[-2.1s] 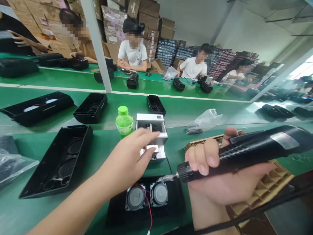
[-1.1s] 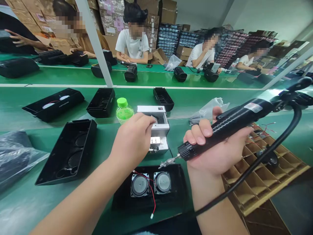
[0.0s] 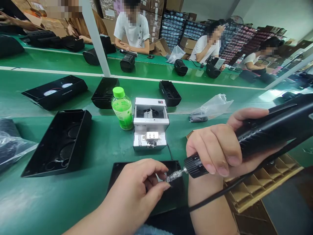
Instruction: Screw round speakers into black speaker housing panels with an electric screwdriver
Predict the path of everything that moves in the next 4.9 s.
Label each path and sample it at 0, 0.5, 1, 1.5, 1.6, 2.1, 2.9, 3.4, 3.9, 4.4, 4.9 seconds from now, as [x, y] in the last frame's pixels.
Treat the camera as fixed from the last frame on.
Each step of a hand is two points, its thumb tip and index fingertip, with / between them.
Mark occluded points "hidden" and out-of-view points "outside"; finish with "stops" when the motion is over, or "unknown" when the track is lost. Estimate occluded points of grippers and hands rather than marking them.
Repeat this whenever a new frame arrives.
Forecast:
black electric screwdriver: [254, 139] [245, 129] [236, 128] [227, 127] [223, 126] [217, 125] [218, 127] [227, 133] [235, 141] [175, 110] [161, 114]
left hand: [169, 182]/[168, 184] [169, 184]/[163, 183] [168, 182]/[161, 182] [157, 163]/[151, 176] [145, 159]/[145, 166] [146, 172]/[153, 173] [147, 169]/[151, 174] [150, 174]/[156, 176] [140, 186]/[142, 156] [125, 201]/[112, 166] [126, 200]/[114, 164]
right hand: [307, 148]/[274, 115] [273, 132]/[242, 111] [274, 139]/[236, 108] [262, 132]/[219, 108] [254, 125]/[215, 106] [247, 121]/[205, 109] [250, 126]/[204, 110] [273, 141]/[215, 111] outside/[225, 103] [200, 118]/[159, 106] [171, 110]/[153, 102]

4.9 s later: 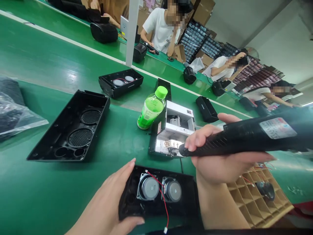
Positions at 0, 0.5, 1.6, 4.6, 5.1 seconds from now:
black electric screwdriver: [245, 136] [237, 132] hidden [238, 152] [248, 158]
black housing panel with two speakers: [159, 194] [161, 194] [153, 193] [183, 48] [190, 92]
black housing panel: [73, 127] [73, 127] [73, 127] [73, 127] [109, 161]
left hand: [133, 206]/[132, 164] [134, 204]/[132, 164] [147, 221]/[137, 165] [118, 76]/[109, 79] unknown
right hand: [297, 145]/[219, 116] [279, 146]/[215, 115] unknown

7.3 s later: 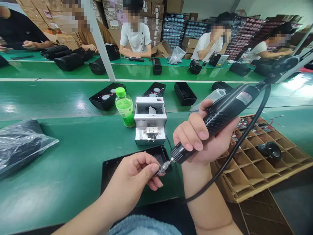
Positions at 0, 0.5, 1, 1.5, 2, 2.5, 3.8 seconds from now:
black electric screwdriver: [215, 121] [218, 120] [217, 121] [218, 122] [213, 121] [208, 120] [209, 115]
left hand: [164, 164]/[160, 173] [157, 169]/[159, 168] [157, 171]/[156, 169] [155, 169]/[158, 172] [151, 168]/[152, 170] [153, 162]/[154, 159] [166, 162]/[166, 151]
right hand: [248, 114]/[213, 102] [246, 111]/[212, 102] [250, 116]/[211, 104] [245, 118]/[209, 107] [239, 124]/[202, 108] [232, 118]/[197, 103] [237, 107]/[202, 100]

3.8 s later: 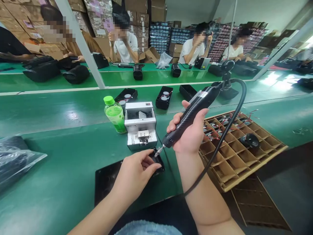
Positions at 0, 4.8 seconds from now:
black electric screwdriver: [191, 116] [165, 120]
right hand: [211, 108]/[183, 103] [194, 149]/[196, 129]

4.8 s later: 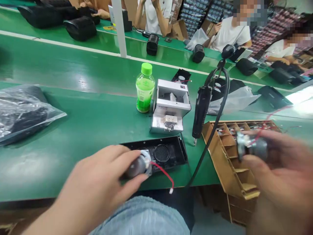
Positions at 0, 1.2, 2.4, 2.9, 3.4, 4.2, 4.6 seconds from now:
round speaker with red wire: [253, 148] [164, 154] [163, 154] [162, 153] [161, 154] [161, 153] [164, 152]
right hand: [239, 151]/[253, 130] [167, 162]/[160, 153] [166, 160]/[160, 152] [166, 159]/[162, 156] [166, 161]/[161, 152] [162, 159]/[161, 148] [206, 137]/[204, 124]

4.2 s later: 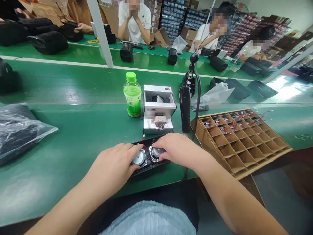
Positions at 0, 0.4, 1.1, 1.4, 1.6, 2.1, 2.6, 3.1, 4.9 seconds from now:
black electric screwdriver: [185, 108] [185, 108] [195, 105] [213, 100] [204, 93] [172, 76] [163, 94] [181, 97] [170, 84]
black housing panel: [143, 157] [145, 156] [125, 155] [124, 154] [123, 155] [124, 159] [135, 160] [127, 158] hidden
round speaker with red wire: [156, 152] [158, 150] [144, 149] [144, 148] [144, 148] [144, 152] [145, 154] [145, 151] hidden
left hand: [134, 162]/[140, 151] [134, 175]/[135, 140] [141, 153]/[143, 147] [139, 149]/[143, 147] [139, 149]/[142, 147] [139, 159]/[144, 148] [144, 162]/[143, 153] [139, 158]/[143, 148] unknown
right hand: [158, 157]/[156, 147] [190, 129]/[187, 118] [194, 106]/[189, 103] [240, 91]/[215, 88] [230, 86]/[200, 88] [203, 56]/[174, 70] [186, 82]/[169, 76] [221, 79]/[184, 79] [199, 71]/[166, 81]

